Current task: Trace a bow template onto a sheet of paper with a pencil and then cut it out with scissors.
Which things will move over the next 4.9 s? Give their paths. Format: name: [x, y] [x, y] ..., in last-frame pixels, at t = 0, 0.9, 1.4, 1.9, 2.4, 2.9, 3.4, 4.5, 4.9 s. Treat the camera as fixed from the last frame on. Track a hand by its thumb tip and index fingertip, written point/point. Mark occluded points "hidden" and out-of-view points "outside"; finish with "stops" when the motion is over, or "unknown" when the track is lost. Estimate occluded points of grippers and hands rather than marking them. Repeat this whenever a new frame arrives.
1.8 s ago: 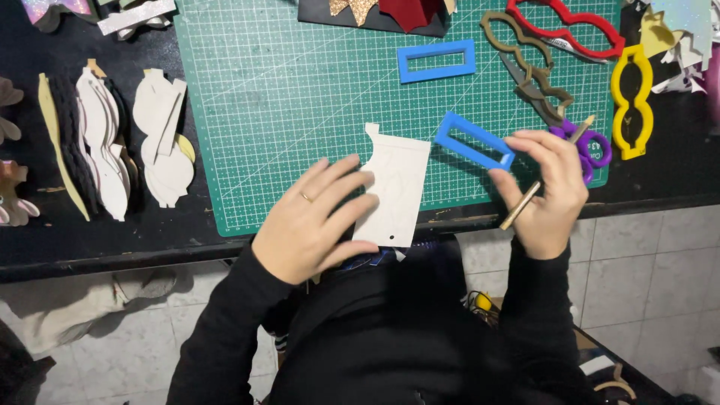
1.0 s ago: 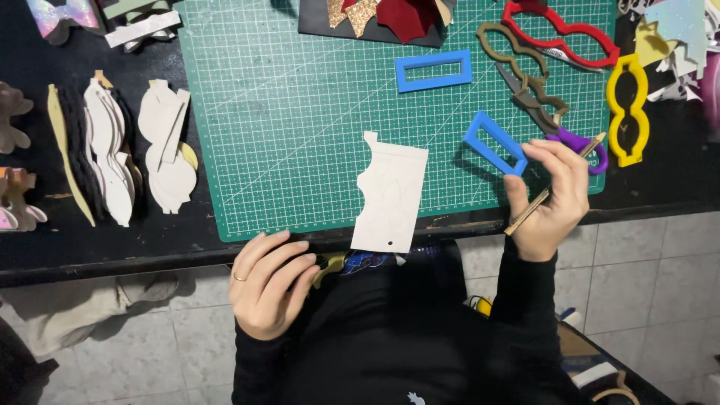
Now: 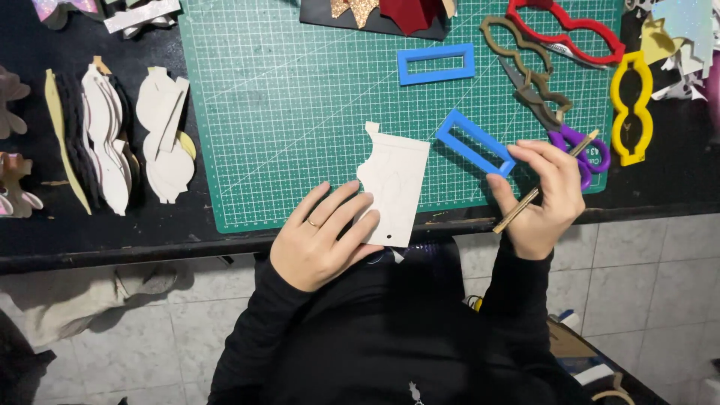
blue rectangular template: [476, 144] [418, 158] [414, 158] [457, 143] [434, 161] [413, 177] stops
gold-brown pencil: [544, 183] [492, 180] [489, 178] [525, 176] [511, 167] [489, 187] stops
left hand: [382, 243]/[373, 210] [389, 196]/[363, 142] [393, 192]/[375, 133] [391, 191]/[368, 137] [397, 240]/[406, 208] [375, 257]/[375, 219] [386, 189]/[373, 149] [386, 185]/[379, 147] [389, 183]/[380, 149]
right hand: [486, 170]/[517, 150] [438, 181]/[458, 153] [434, 182]/[453, 154] [471, 169]/[496, 142] [453, 174]/[471, 141] [432, 195]/[451, 163] stops

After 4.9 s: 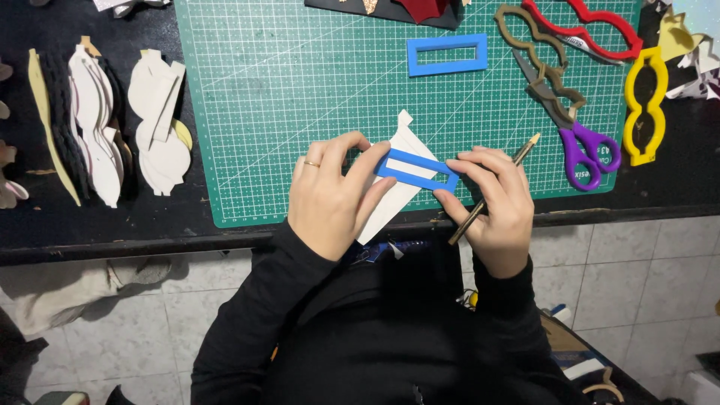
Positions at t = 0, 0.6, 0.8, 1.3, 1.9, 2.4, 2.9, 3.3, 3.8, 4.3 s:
gold-brown pencil: [494, 189] [494, 188] [495, 187] [496, 189] [495, 188] [495, 187] [497, 186] [551, 206] [510, 207] [464, 188]
right hand: [435, 191]/[456, 163] [435, 190]/[455, 163] [436, 191]/[456, 163] [437, 191]/[457, 163] [436, 191]/[457, 164] [437, 188]/[457, 162] [440, 191]/[459, 162] [503, 179]/[523, 177] [465, 183]/[500, 182] [414, 169]/[442, 166]

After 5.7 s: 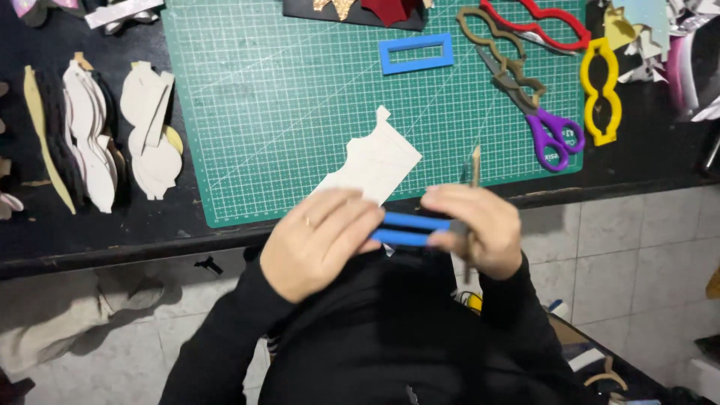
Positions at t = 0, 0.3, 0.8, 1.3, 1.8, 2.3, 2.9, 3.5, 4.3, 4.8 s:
white paper sheet: [371, 166] [371, 166] [371, 166] [371, 166] [364, 190] [363, 197] [347, 220] [344, 244] [302, 243] [292, 236]
blue rectangular template: [411, 230] [399, 246] [483, 135] stops
gold-brown pencil: [471, 214] [453, 235] [479, 169] [505, 104] [501, 113] stops
purple-handled scissors: [533, 110] [533, 110] [533, 110] [533, 110] [540, 102] [584, 132] [456, 204] [436, 206] [438, 212] [396, 258]
left hand: [380, 239]/[377, 205] [377, 264]/[370, 232] [335, 285]/[325, 263] [358, 234]/[372, 228] [345, 235]/[356, 240] [332, 235]/[328, 232] [314, 243]/[324, 255] [370, 296]/[332, 248] [353, 237]/[360, 213] [351, 224]/[359, 212]
right hand: [428, 229]/[435, 198] [404, 262]/[410, 227] [504, 157]/[526, 133] [519, 130]/[531, 116] [570, 148]/[578, 132] [608, 179]/[625, 134] [423, 230]/[436, 228] [391, 233]/[413, 232] [385, 240]/[408, 227] [378, 321]/[380, 274]

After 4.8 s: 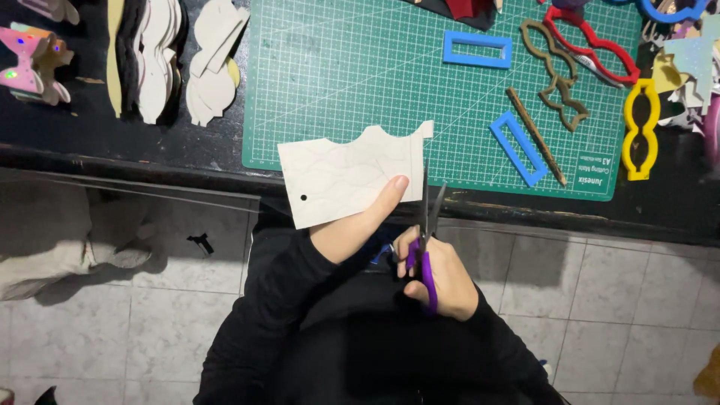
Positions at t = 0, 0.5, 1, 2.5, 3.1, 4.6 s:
white paper sheet: [350, 177] [351, 176] [353, 177] [361, 182] [362, 182] [371, 189]
left hand: [404, 182]/[408, 178] [407, 182]/[412, 172] [409, 183]/[417, 173] [415, 188]/[422, 180] [415, 188]/[420, 184] [419, 197]/[429, 195]
right hand: [406, 288]/[403, 256] [403, 277]/[401, 251] [407, 279]/[403, 254] [404, 276]/[407, 255] stops

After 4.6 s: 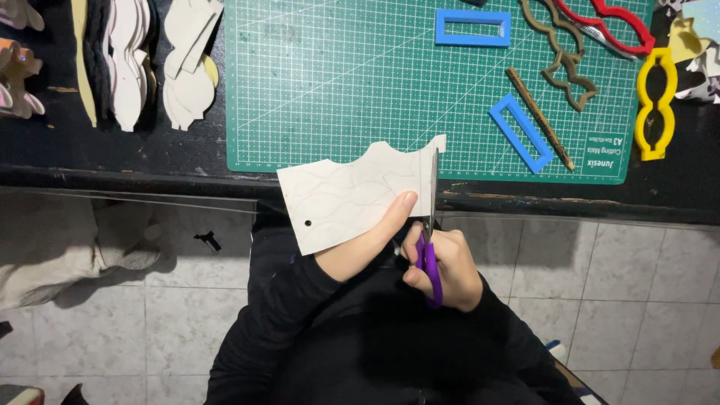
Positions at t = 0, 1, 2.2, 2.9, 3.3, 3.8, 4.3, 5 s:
white paper sheet: [357, 197] [365, 205] [375, 213] [373, 211] [376, 213] [320, 206] [310, 203] [351, 172]
purple-handled scissors: [430, 231] [434, 226] [440, 223] [438, 220] [441, 217] [495, 200] [453, 225] [485, 192]
thin white paper scrap: hidden hidden hidden hidden hidden [434, 128] [392, 203] hidden
left hand: [412, 200]/[424, 196] [419, 207]/[424, 217] [425, 222]/[428, 228] [422, 218]/[427, 226] [423, 222]/[429, 216] [374, 211]/[370, 187] [364, 211]/[361, 190] [397, 219]/[395, 187]
right hand: [401, 280]/[416, 260] [402, 274]/[419, 257] [412, 270]/[420, 250] [405, 260]/[416, 249] [407, 255]/[420, 246] [443, 233]/[456, 234] [432, 261]/[449, 221] [423, 213]/[456, 208]

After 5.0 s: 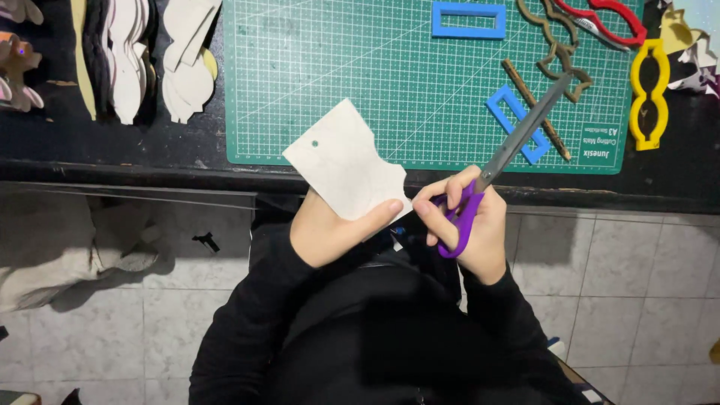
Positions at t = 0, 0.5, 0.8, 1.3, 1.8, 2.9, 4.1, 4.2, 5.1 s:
white paper sheet: [349, 163] [353, 140] [359, 145] [362, 145] [361, 146] [413, 189] [415, 164] stops
purple-handled scissors: [480, 183] [427, 243] [426, 236] [425, 236] [427, 237] [500, 174] [459, 276] [459, 280] [409, 248]
left hand: [394, 209]/[392, 179] [397, 196]/[395, 162] [399, 202]/[399, 166] [401, 201]/[400, 166] [401, 202]/[400, 164] [399, 251]/[389, 244] [377, 219]/[382, 214] stops
right hand: [420, 205]/[452, 200] [419, 312]/[421, 272] [421, 300]/[422, 267] [419, 294]/[423, 268] [409, 292]/[425, 270] [446, 213]/[478, 209] [468, 335]/[467, 302] [467, 338]/[468, 305] [406, 303]/[417, 278]

